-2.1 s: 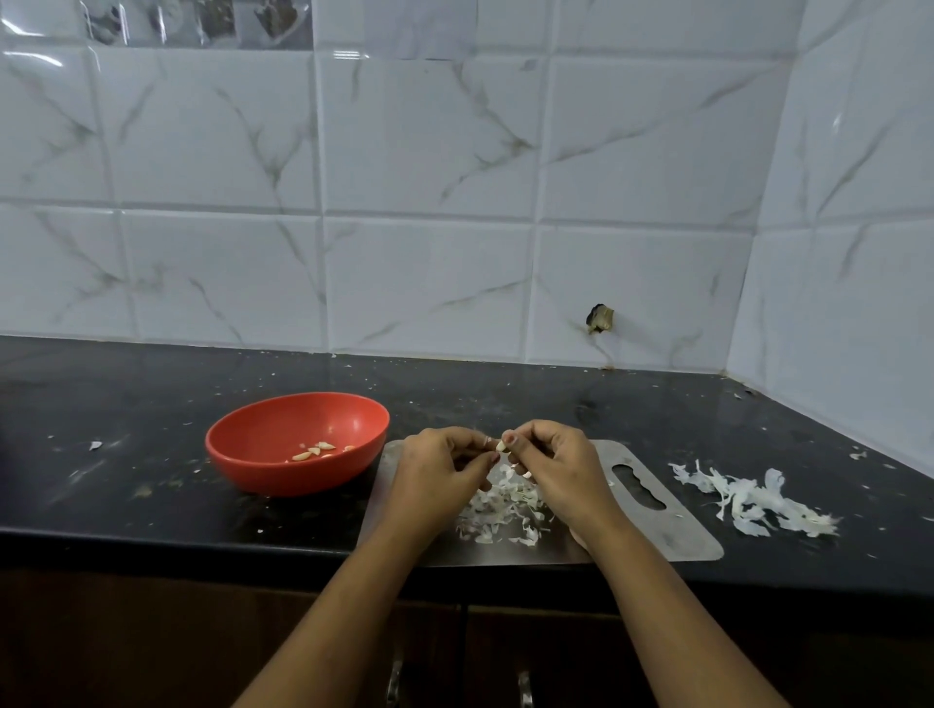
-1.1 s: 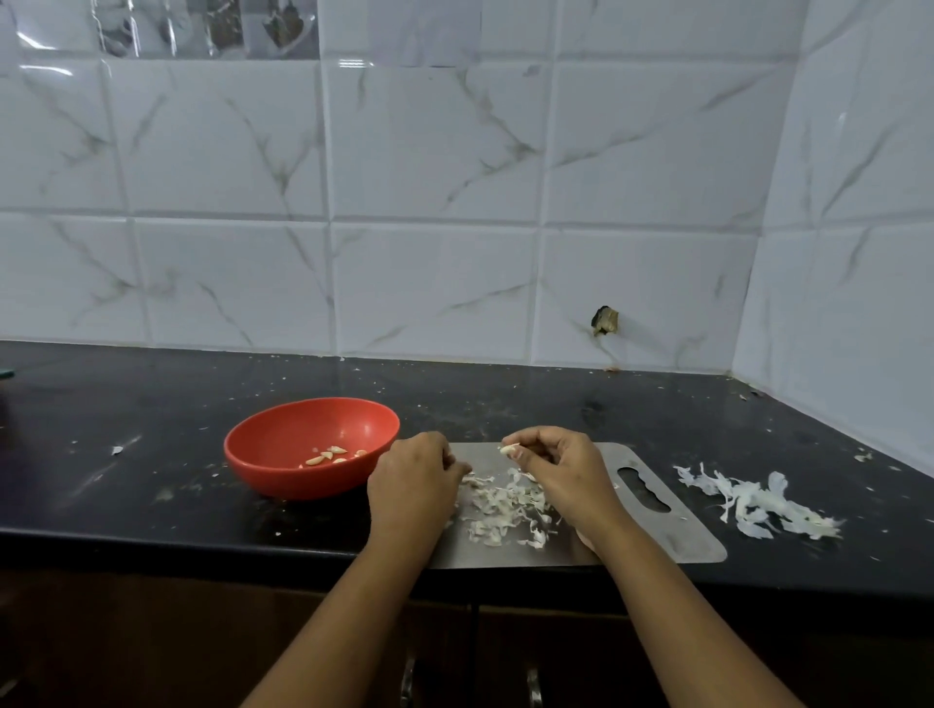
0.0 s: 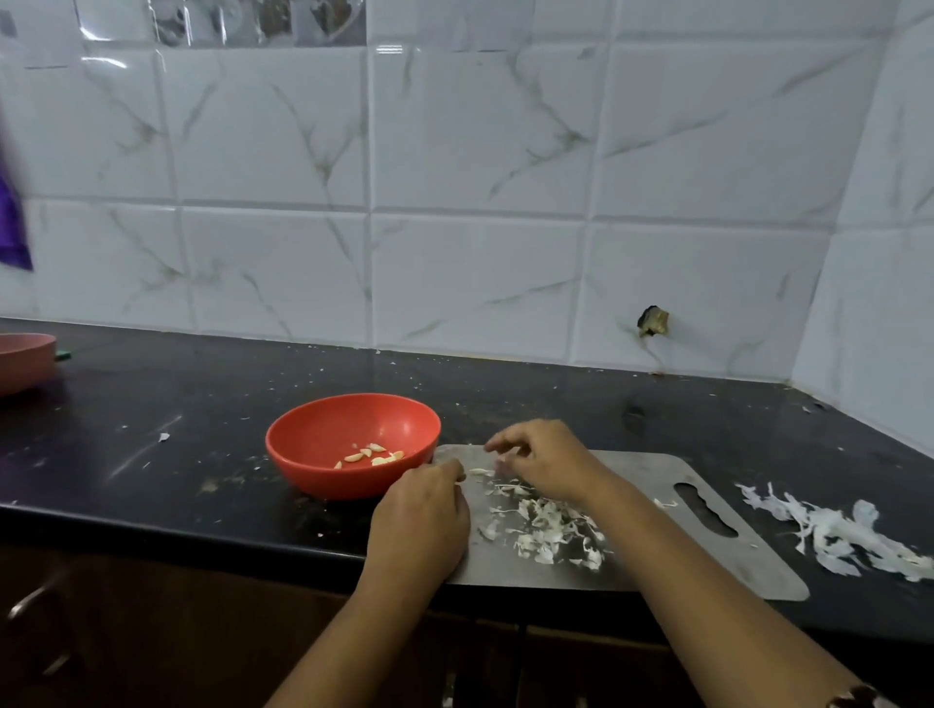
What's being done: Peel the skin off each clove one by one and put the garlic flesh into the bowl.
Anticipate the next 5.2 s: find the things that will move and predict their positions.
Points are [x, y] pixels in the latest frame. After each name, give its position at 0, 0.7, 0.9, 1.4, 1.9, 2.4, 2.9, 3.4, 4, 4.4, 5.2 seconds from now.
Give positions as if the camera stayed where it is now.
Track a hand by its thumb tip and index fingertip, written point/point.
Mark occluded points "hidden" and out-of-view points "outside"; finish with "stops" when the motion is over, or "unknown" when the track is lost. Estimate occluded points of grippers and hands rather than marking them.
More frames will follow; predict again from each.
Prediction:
garlic clove: hidden [518, 454] [531, 455] [528, 461] [531, 461] [529, 465] [533, 472] [532, 470] [536, 469] [541, 464] [533, 463]
left hand: [458, 470]/[466, 454] [526, 446]/[517, 458] [529, 447]/[529, 466] [521, 456]/[525, 486] [525, 455]/[532, 487] [523, 460]/[525, 489] [532, 470]/[531, 500] [534, 471]/[535, 481] [530, 468]/[538, 476] [535, 465]/[542, 485] [524, 454]/[537, 484]
right hand: [497, 459]/[483, 449] [527, 459]/[516, 455] [535, 457]/[529, 454] [532, 461]/[533, 471] [535, 463]/[533, 467] [542, 463]/[537, 474] [561, 453]/[558, 461] [565, 462]/[539, 458] [549, 466]/[531, 466] [553, 463]/[544, 474] [553, 468]/[543, 451]

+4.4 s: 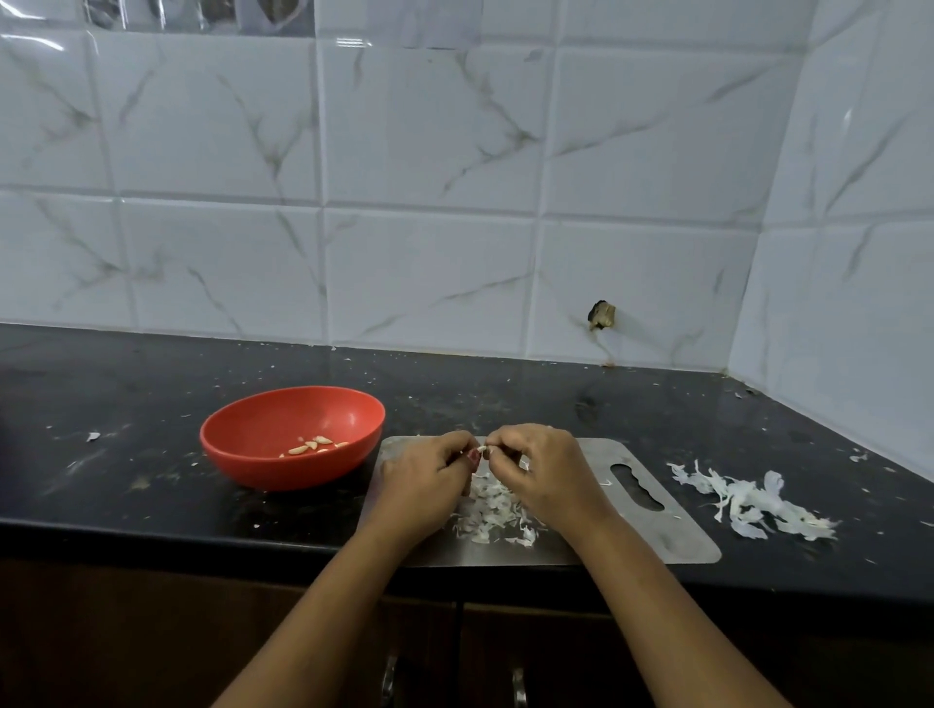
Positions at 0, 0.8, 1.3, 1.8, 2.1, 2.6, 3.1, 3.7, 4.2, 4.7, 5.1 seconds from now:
left hand: [476, 449]/[483, 468] [466, 439]/[477, 467] [477, 450]/[488, 466] [472, 455]/[478, 480] [462, 449]/[477, 469] [452, 427]/[445, 471] [471, 442]/[475, 455] [464, 446]/[464, 476] [469, 440]/[472, 468] [467, 447]/[469, 475] [462, 433]/[474, 455]
right hand: [492, 446]/[485, 457] [494, 452]/[483, 436] [481, 451]/[475, 450] [489, 456]/[470, 461] [483, 447]/[467, 444] [488, 446]/[482, 439] [478, 451]/[478, 449] [471, 453]/[471, 459] [476, 445]/[473, 468] [474, 449]/[472, 451] [474, 451]/[474, 443]

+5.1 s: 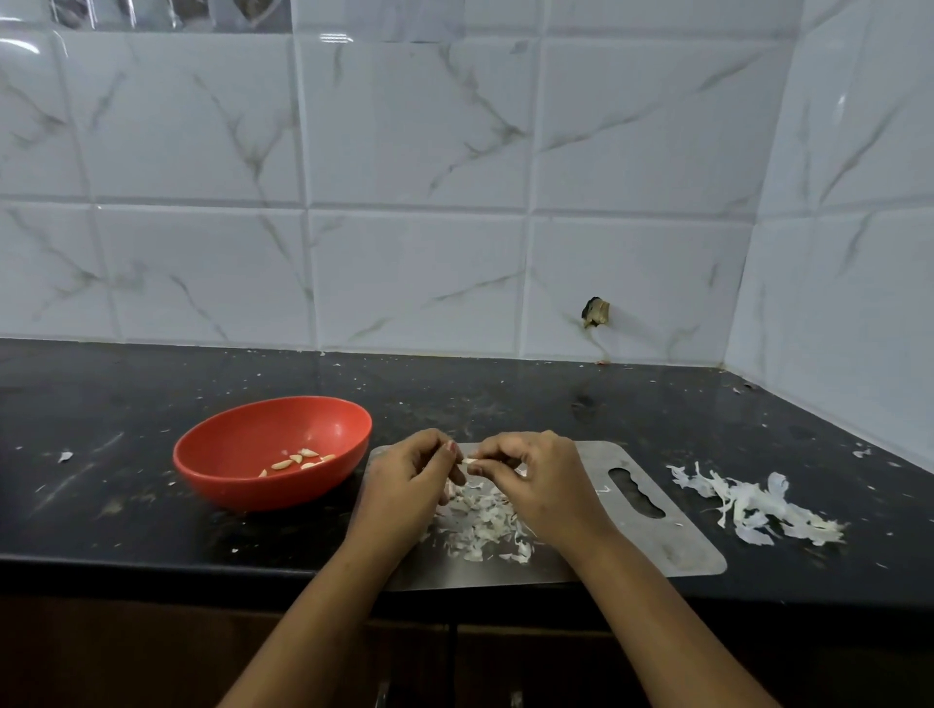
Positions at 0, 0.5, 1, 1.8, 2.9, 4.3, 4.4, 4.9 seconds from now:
garlic clove: [468, 461] [471, 459] [473, 455] [472, 455] [468, 453] [470, 462] [480, 458] [488, 432]
left hand: [451, 444]/[465, 467] [464, 462]/[473, 458] [463, 461]/[471, 452] [471, 457]/[477, 453] [463, 458]/[471, 463] [455, 458]/[462, 465] [451, 458]/[458, 464] [415, 461]/[398, 464]
right hand: [465, 462]/[464, 453] [466, 462]/[471, 458] [472, 459]/[463, 463] [470, 460]/[468, 452] [470, 465]/[464, 452] [470, 463]/[470, 456] [476, 459]/[476, 451] [486, 438]/[487, 422]

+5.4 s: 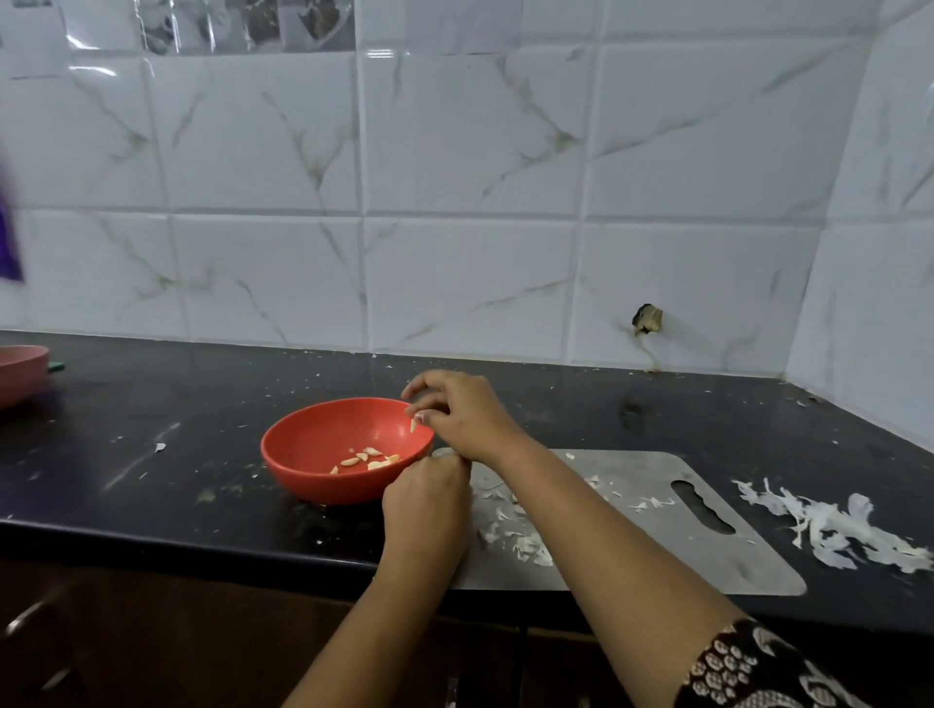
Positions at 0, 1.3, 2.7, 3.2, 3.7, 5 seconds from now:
garlic clove: hidden [512, 489] [542, 451] [541, 448] [540, 454] [545, 445]
left hand: [459, 458]/[459, 460] [506, 481]/[512, 476] [528, 450]/[532, 458] [531, 437]/[546, 447] [528, 443]/[538, 445] [529, 442]/[538, 445]
right hand: [423, 414]/[406, 396] [522, 484]/[508, 485] [544, 451]/[531, 462] [536, 448]/[537, 450] [535, 456]/[542, 460] [557, 446]/[548, 436]

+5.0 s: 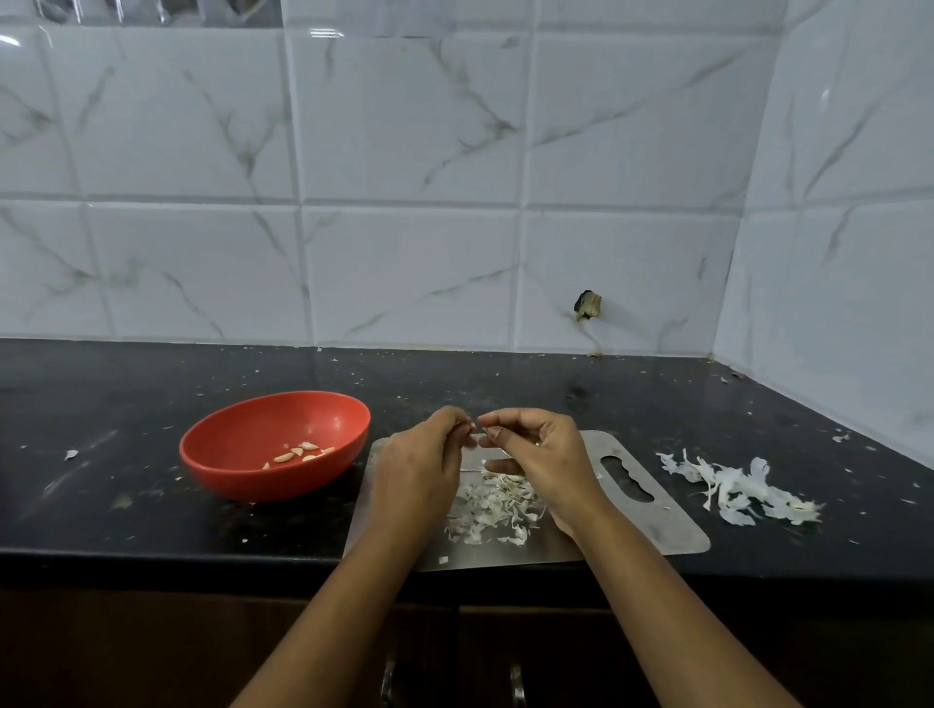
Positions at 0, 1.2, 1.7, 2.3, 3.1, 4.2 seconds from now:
left hand: [461, 427]/[470, 430] [469, 435]/[473, 433] [463, 432]/[471, 438] [452, 423]/[462, 446] [454, 428]/[465, 450] [474, 439]/[468, 457]
right hand: [488, 429]/[478, 420] [485, 437]/[474, 441] [481, 442]/[471, 445] [475, 454]/[491, 456] [470, 435]/[466, 435] [479, 437]/[477, 443]

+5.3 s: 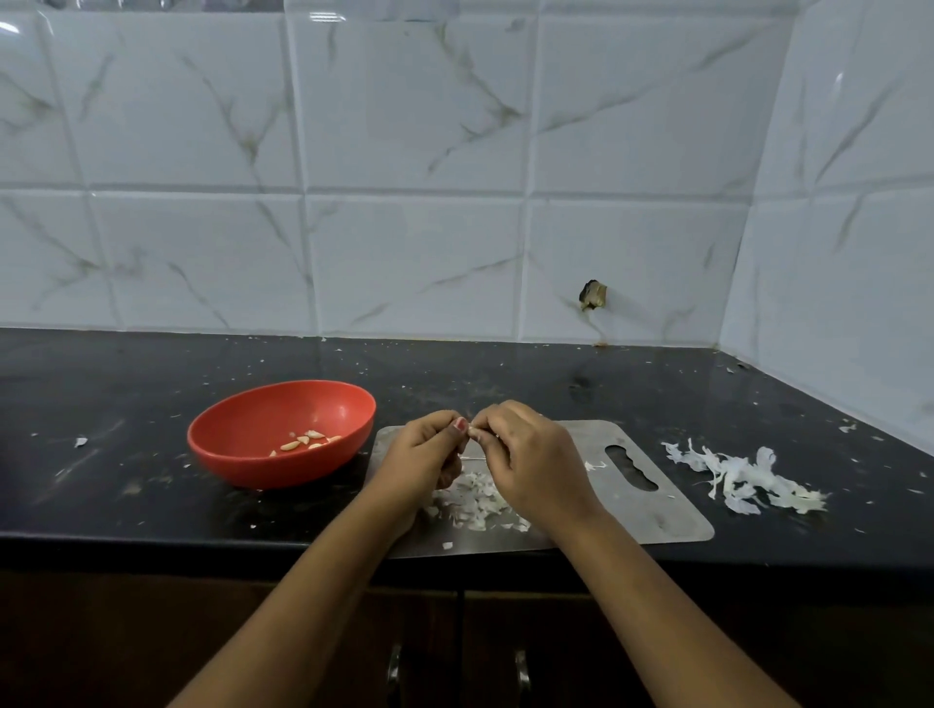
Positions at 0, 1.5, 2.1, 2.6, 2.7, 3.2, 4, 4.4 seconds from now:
garlic clove: [468, 428] [472, 428] [477, 434] [467, 436] [467, 436] [463, 432] [348, 399] hidden
left hand: [463, 421]/[462, 448] [471, 425]/[475, 417] [460, 448]/[458, 463] [464, 442]/[466, 458] [466, 444]/[469, 460] [458, 439]/[460, 452] [394, 447]/[384, 473] [393, 458]/[380, 470]
right hand: [474, 423]/[472, 430] [474, 425]/[472, 428] [474, 428]/[467, 422] [473, 437]/[463, 432] [474, 437]/[463, 433] [470, 439]/[461, 425] [348, 389]/[342, 390] [400, 395]/[396, 393]

